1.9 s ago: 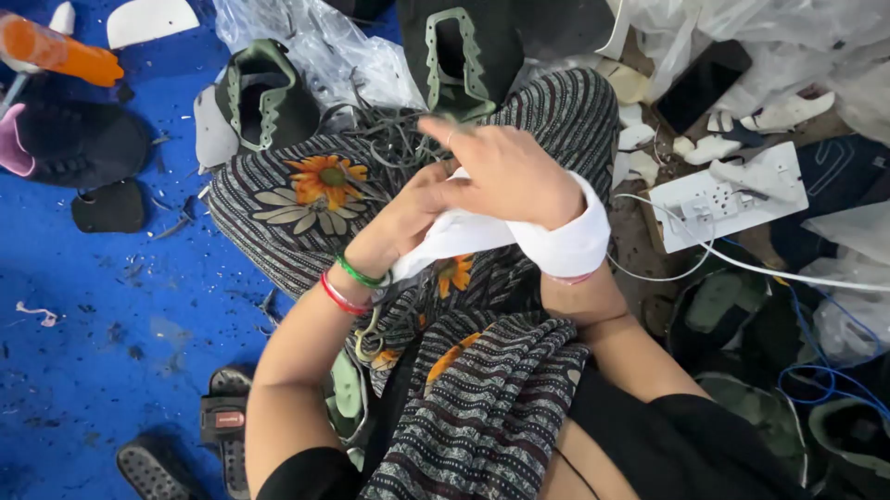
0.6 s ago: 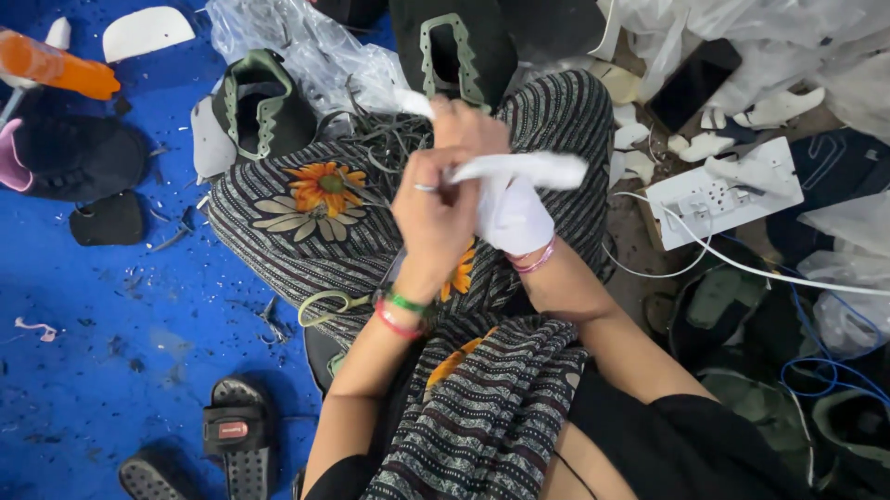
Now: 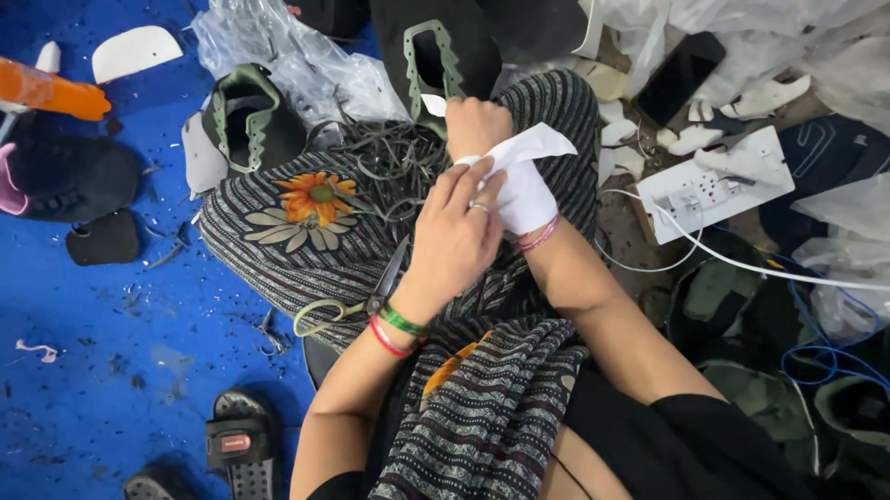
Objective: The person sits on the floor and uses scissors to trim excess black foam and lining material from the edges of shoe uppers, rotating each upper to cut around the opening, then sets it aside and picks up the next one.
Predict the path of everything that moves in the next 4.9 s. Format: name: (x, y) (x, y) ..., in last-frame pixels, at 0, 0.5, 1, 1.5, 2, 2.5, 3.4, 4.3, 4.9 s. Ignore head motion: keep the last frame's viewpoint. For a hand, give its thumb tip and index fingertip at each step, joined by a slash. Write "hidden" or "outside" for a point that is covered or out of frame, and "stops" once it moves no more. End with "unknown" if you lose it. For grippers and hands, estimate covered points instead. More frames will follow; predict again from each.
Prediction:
white cloth strip: (521, 181) (517, 179) (520, 173) (524, 195) (441, 124) (632, 66) hidden hidden hidden
scissors with pale green handles: (374, 303) (374, 303) (374, 303) (374, 303) (374, 303) (374, 303) (369, 269) (392, 270) (380, 270)
left hand: (492, 215)/(495, 168) (487, 202)/(477, 205) (493, 206)/(495, 164) (510, 233)/(502, 214) (413, 132)/(394, 97) (478, 197)/(476, 151) (392, 271)/(365, 270) (364, 301)/(344, 285) (358, 299)/(338, 300)
right hand: (462, 120)/(462, 121) (448, 118)/(456, 112) (445, 80)/(444, 83) (441, 90)/(434, 81) (495, 200)/(496, 154) (656, 53)/(690, 32) (601, 59)/(604, 54) (613, 25)/(619, 18) (701, 113)/(716, 92)

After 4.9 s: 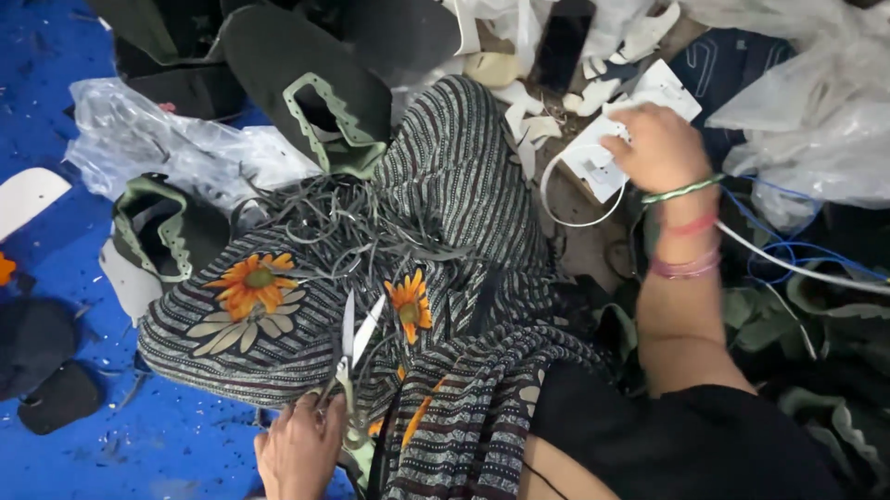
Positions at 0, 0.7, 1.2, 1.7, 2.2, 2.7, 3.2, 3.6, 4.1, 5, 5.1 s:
scissors with pale green handles: (345, 368) (261, 271) (292, 216) (212, 229) (258, 364) (142, 461) (258, 402) (340, 383) (350, 365) (329, 374) (330, 377)
black shoe upper with green tongue: (313, 94) (313, 94) (313, 94) (358, 113) (368, 189) (360, 204) (371, 163) (364, 174) (373, 181) (378, 186) (379, 187)
left hand: (333, 398)/(315, 402) (151, 273)/(127, 261) (368, 222)/(343, 204) (307, 226)/(292, 205) (407, 291)/(365, 277) (370, 302)/(307, 269) (348, 376)/(341, 392) (410, 376)/(371, 381) (403, 367)/(390, 369) (405, 377)/(387, 369) (405, 377)/(382, 371)
right hand: (601, 148)/(610, 126) (337, 172)/(317, 186) (331, 175)/(302, 166) (342, 186)/(349, 145) (423, 189)/(388, 168) (424, 266)/(409, 234) (462, 204)/(429, 167) (462, 240)/(442, 204) (445, 266)/(422, 205) (452, 257)/(429, 195) (455, 260)/(429, 198)

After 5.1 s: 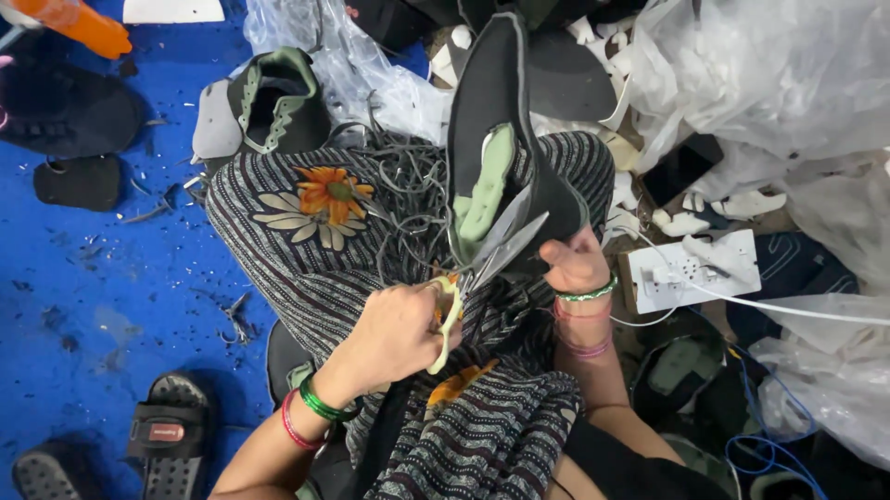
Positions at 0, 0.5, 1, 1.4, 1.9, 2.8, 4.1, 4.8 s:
scissors with pale green handles: (467, 278) (473, 265) (437, 239) (385, 155) (402, 220) (369, 273) (465, 247) (446, 253)
black shoe upper with green tongue: (508, 156) (551, 147) (537, 149) (502, 153) (498, 178) (548, 127) (550, 139) (551, 139)
left hand: (459, 329)/(435, 315) (477, 315)/(450, 306) (473, 284)/(458, 285) (447, 194)/(450, 203) (454, 254)/(436, 265) (446, 292)/(435, 284) (464, 289)/(431, 285) (456, 287)/(422, 301)
right hand: (550, 248)/(548, 186) (544, 238)/(565, 181) (621, 209)/(589, 181) (624, 173)/(578, 197) (523, 230)/(514, 210) (598, 181)/(603, 154) (563, 209)/(593, 161) (558, 199)/(585, 174)

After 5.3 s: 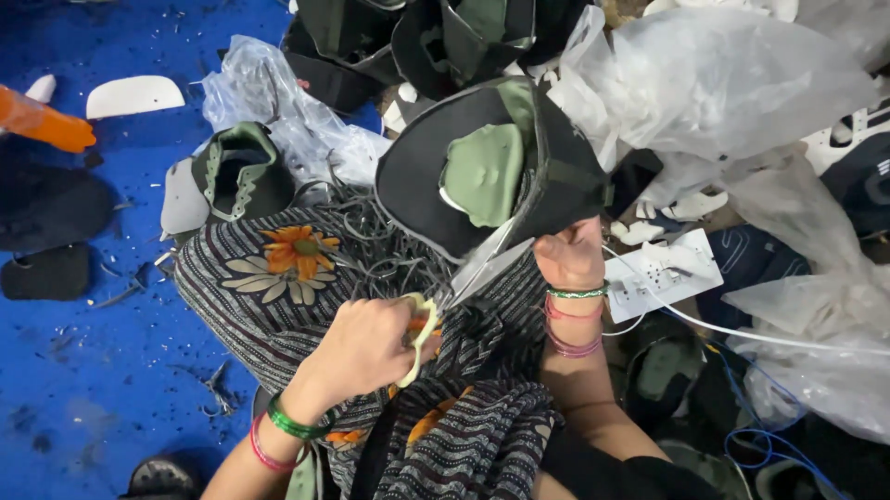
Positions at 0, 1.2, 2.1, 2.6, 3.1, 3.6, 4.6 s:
scissors with pale green handles: (445, 296) (336, 246) (372, 278) (396, 275) (417, 275) stops
black shoe upper with green tongue: (489, 169) (488, 248) (491, 147) (489, 147) (475, 151) (473, 156) (459, 161)
left hand: (436, 343)/(411, 333) (395, 266)/(346, 262) (363, 305)/(334, 265) (377, 278)/(360, 285) (381, 291)/(370, 288) (378, 298)/(375, 293) (385, 295)/(382, 293)
right hand: (540, 244)/(561, 166) (605, 217)/(558, 173) (561, 169)/(549, 140) (537, 183)/(548, 141) (530, 193)/(537, 157) (525, 205)/(536, 152) (508, 216)/(532, 153)

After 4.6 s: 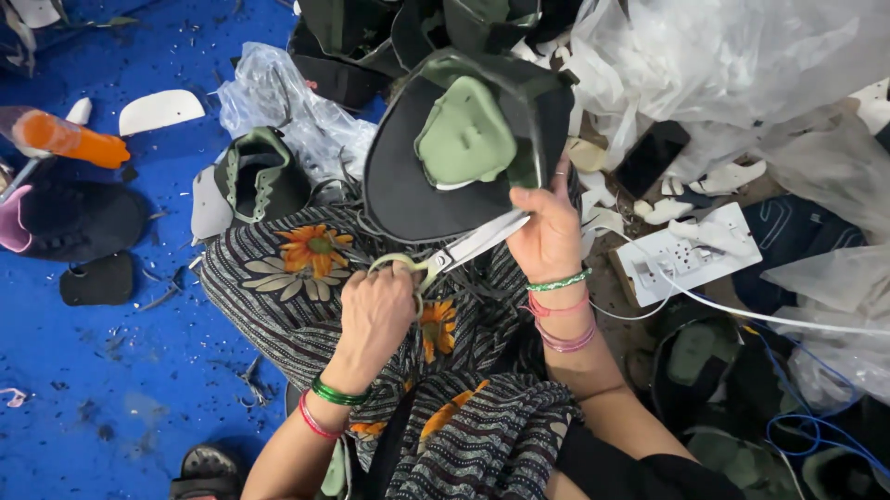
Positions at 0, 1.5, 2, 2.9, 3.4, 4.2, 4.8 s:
scissors with pale green handles: (441, 261) (440, 277) (308, 214) (364, 228) (416, 279) (470, 280) (470, 288)
black shoe upper with green tongue: (469, 143) (469, 151) (484, 188) (423, 172) (496, 155) (478, 171) (490, 169)
left hand: (403, 283)/(400, 281) (426, 314)/(412, 313) (366, 233)/(355, 228) (406, 256)/(425, 273) (454, 328)/(462, 328) (497, 331)/(501, 326) (486, 342)/(484, 320)
right hand: (521, 197)/(545, 129) (527, 188)/(513, 161) (575, 173)/(537, 159) (418, 239)/(429, 210) (516, 164)/(524, 129) (487, 184)/(495, 146) (492, 180)/(512, 131)

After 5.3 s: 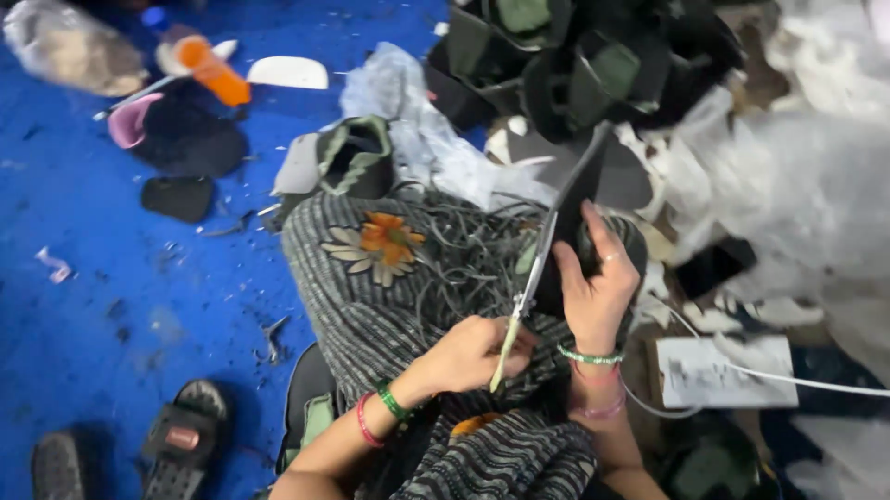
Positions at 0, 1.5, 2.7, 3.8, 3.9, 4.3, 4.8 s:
scissors with pale green handles: (521, 303) (493, 291) (490, 296) (479, 289) (474, 287) (473, 283) (483, 261)
black shoe upper with green tongue: (567, 222) (568, 232) (559, 236) (611, 208) (615, 208) (616, 210) (644, 201)
left hand: (521, 359)/(527, 349) (493, 345)/(495, 350) (484, 359)/(491, 368) (483, 353)/(485, 362) (477, 350)/(482, 359) (472, 343)/(475, 355) (505, 305)/(509, 300)
right hand: (566, 243)/(588, 204) (544, 266)/(587, 217) (558, 244)/(574, 200) (561, 241)/(615, 197) (564, 238)/(618, 197) (561, 244)/(613, 200) (686, 225)/(662, 183)

